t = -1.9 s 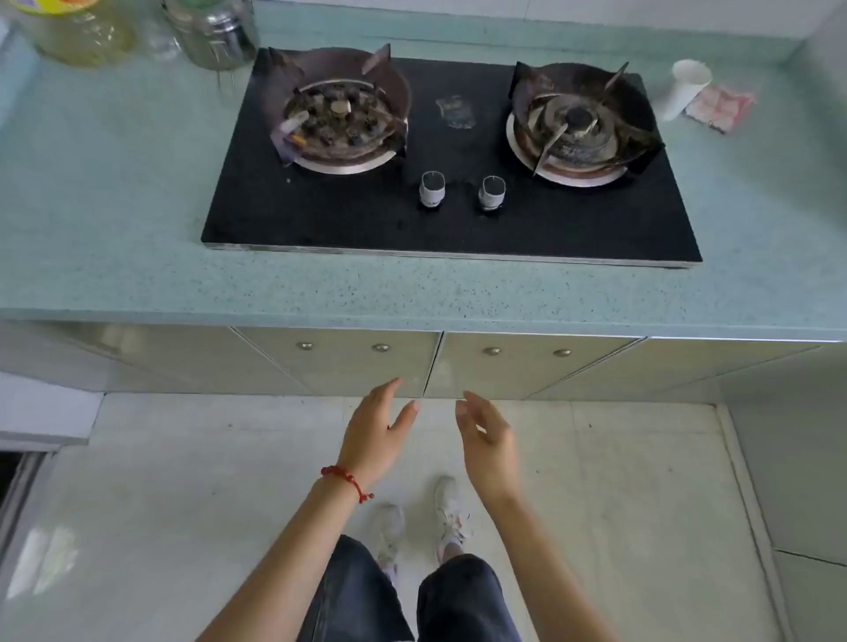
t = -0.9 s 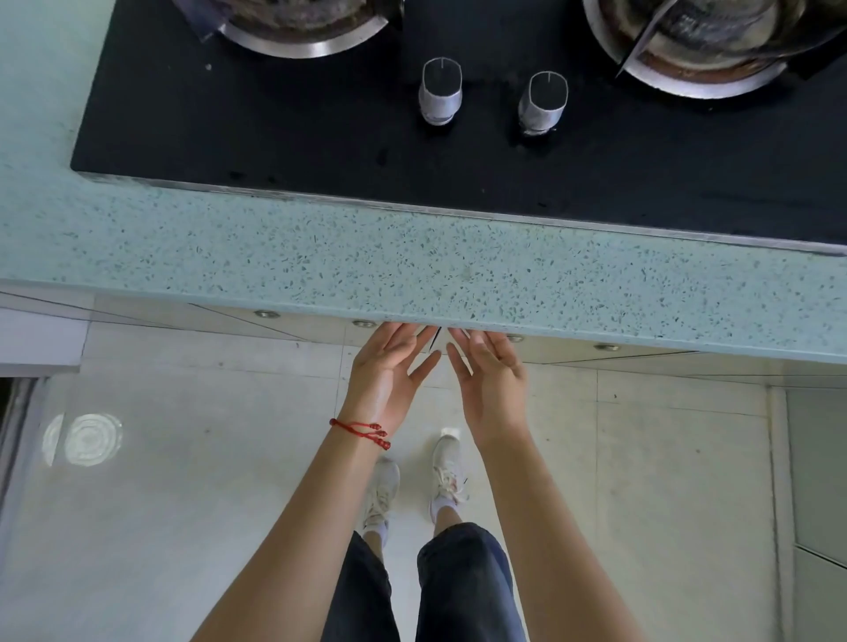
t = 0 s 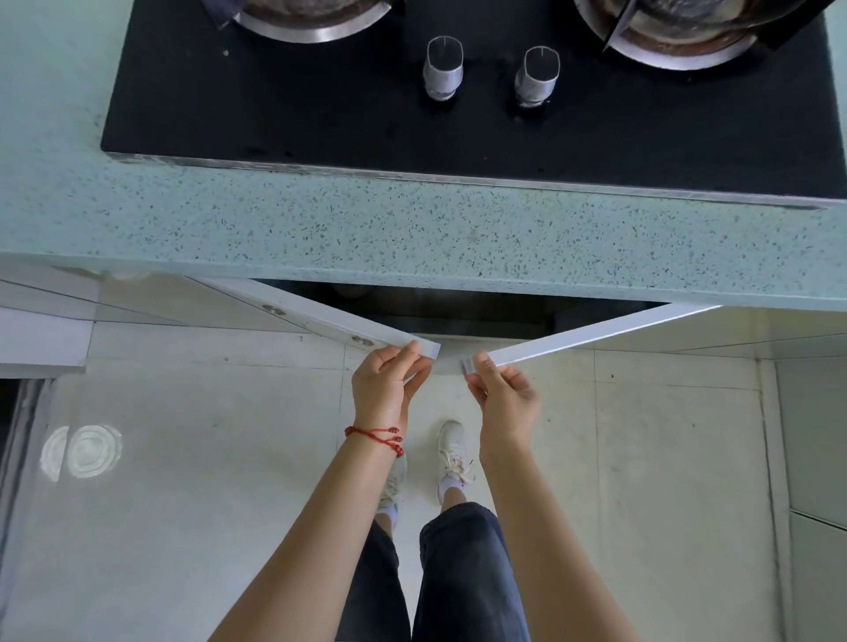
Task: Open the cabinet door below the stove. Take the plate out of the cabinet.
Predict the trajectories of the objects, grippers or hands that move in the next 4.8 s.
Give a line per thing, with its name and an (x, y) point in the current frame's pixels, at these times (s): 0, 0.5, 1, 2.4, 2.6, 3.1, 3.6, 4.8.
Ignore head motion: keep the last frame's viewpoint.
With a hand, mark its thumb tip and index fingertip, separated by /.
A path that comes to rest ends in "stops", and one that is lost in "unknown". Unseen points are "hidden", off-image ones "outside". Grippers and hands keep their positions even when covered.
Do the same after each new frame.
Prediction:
left-hinged cabinet door: (324, 322) (319, 335) (295, 339) (259, 363) (254, 364) (219, 366) stops
right-hinged cabinet door: (580, 338) (581, 361) (583, 375) (618, 433) (625, 434) (588, 362) stops
left hand: (415, 342)/(420, 347) (404, 382)/(405, 408) (376, 435)/(365, 445) (177, 564)/(184, 562) (170, 586)/(175, 575) (321, 593)/(315, 549) (403, 513)/(389, 469) (419, 317)/(415, 296)
right hand: (477, 354)/(482, 376) (491, 399)/(507, 431) (515, 441)/(526, 458) (680, 601)/(669, 597) (687, 621)/(678, 602) (502, 599)/(523, 557) (523, 519)/(540, 476) (489, 329)/(500, 311)

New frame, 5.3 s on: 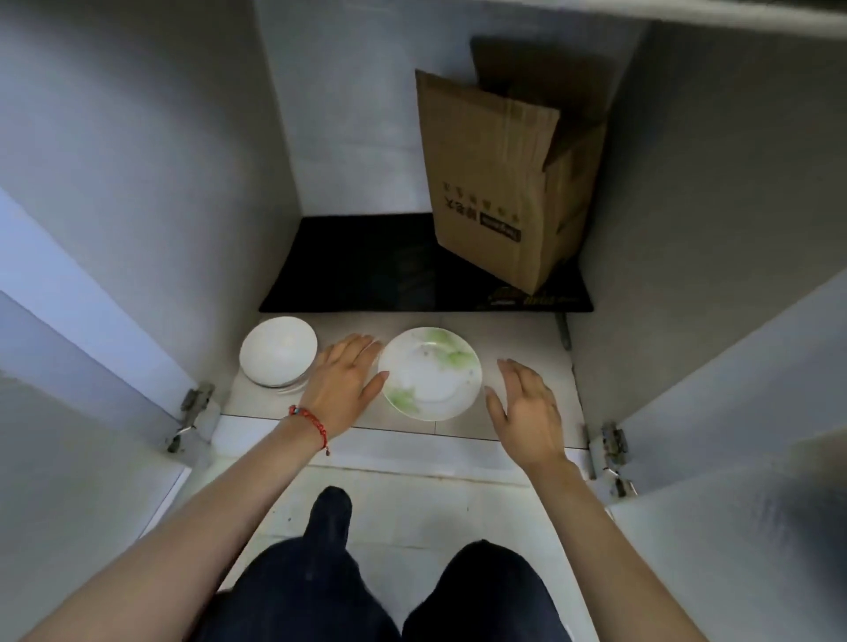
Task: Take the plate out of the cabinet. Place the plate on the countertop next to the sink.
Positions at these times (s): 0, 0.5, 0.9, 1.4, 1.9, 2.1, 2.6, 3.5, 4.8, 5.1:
white plate with green flowers: (429, 373) (429, 373) (429, 373) (428, 376) (430, 394) (430, 397) (431, 400) (442, 455) hidden hidden
left hand: (384, 373)/(374, 347) (386, 375)/(378, 356) (379, 383)/(370, 368) (387, 384)/(377, 365) (385, 400)/(383, 383) (380, 400)/(384, 391) (381, 406)/(384, 395) (381, 461)/(381, 446) unknown
right hand: (490, 389)/(502, 362) (487, 385)/(494, 365) (475, 390)/(482, 379) (471, 379)/(474, 376) (474, 399)/(477, 394) (476, 399)/(477, 398) (479, 401)/(481, 399) (499, 461)/(503, 455) unknown

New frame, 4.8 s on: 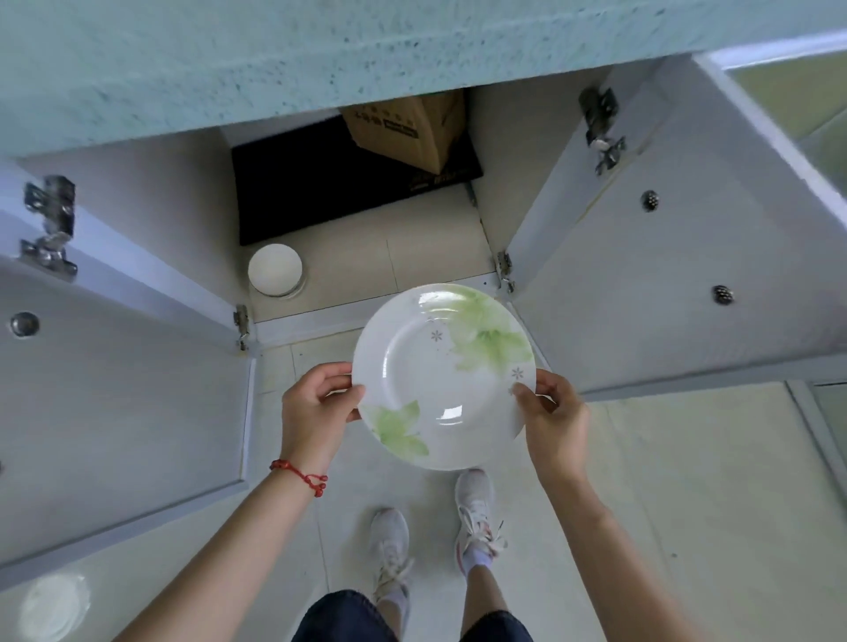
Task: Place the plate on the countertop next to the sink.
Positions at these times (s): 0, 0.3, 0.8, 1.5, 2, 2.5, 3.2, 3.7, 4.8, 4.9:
white plate with green flowers: (443, 376) (510, 408) outside outside outside outside outside outside outside outside
left hand: (360, 388)/(357, 368) (398, 403)/(402, 380) (686, 482)/(729, 455) outside outside outside outside outside outside outside
right hand: (519, 384)/(523, 374) (606, 437)/(613, 423) outside outside outside unknown

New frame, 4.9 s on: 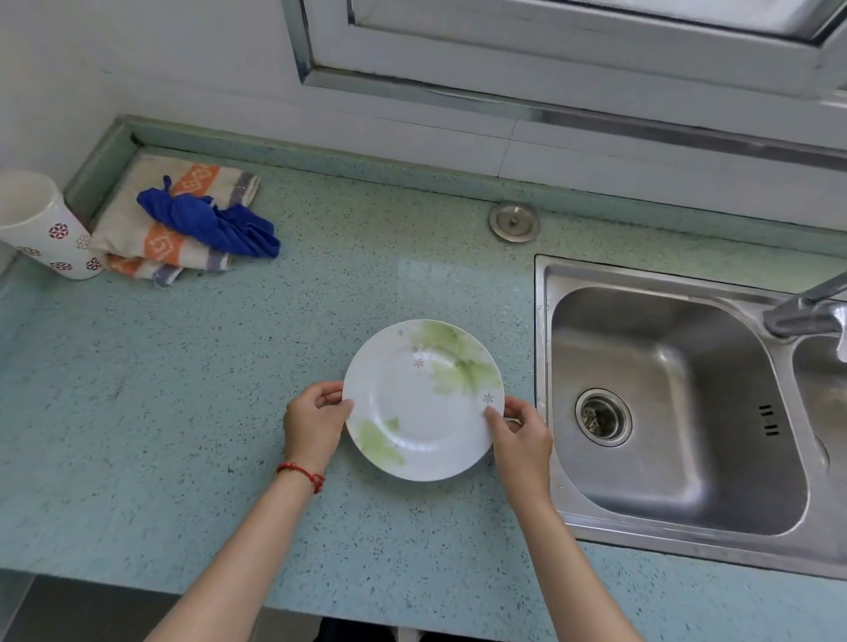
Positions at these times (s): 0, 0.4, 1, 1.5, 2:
white plate with green flowers: (423, 400) (422, 399) (429, 372) (432, 362) (432, 362)
left hand: (348, 404)/(348, 387) (350, 402)/(349, 386) (361, 374)/(358, 360) (364, 363)/(360, 350) (365, 383)/(360, 374)
right hand: (488, 408)/(494, 399) (486, 408)/(492, 399) (492, 378)/(498, 374) (494, 367)/(499, 363) (491, 396)/(504, 380)

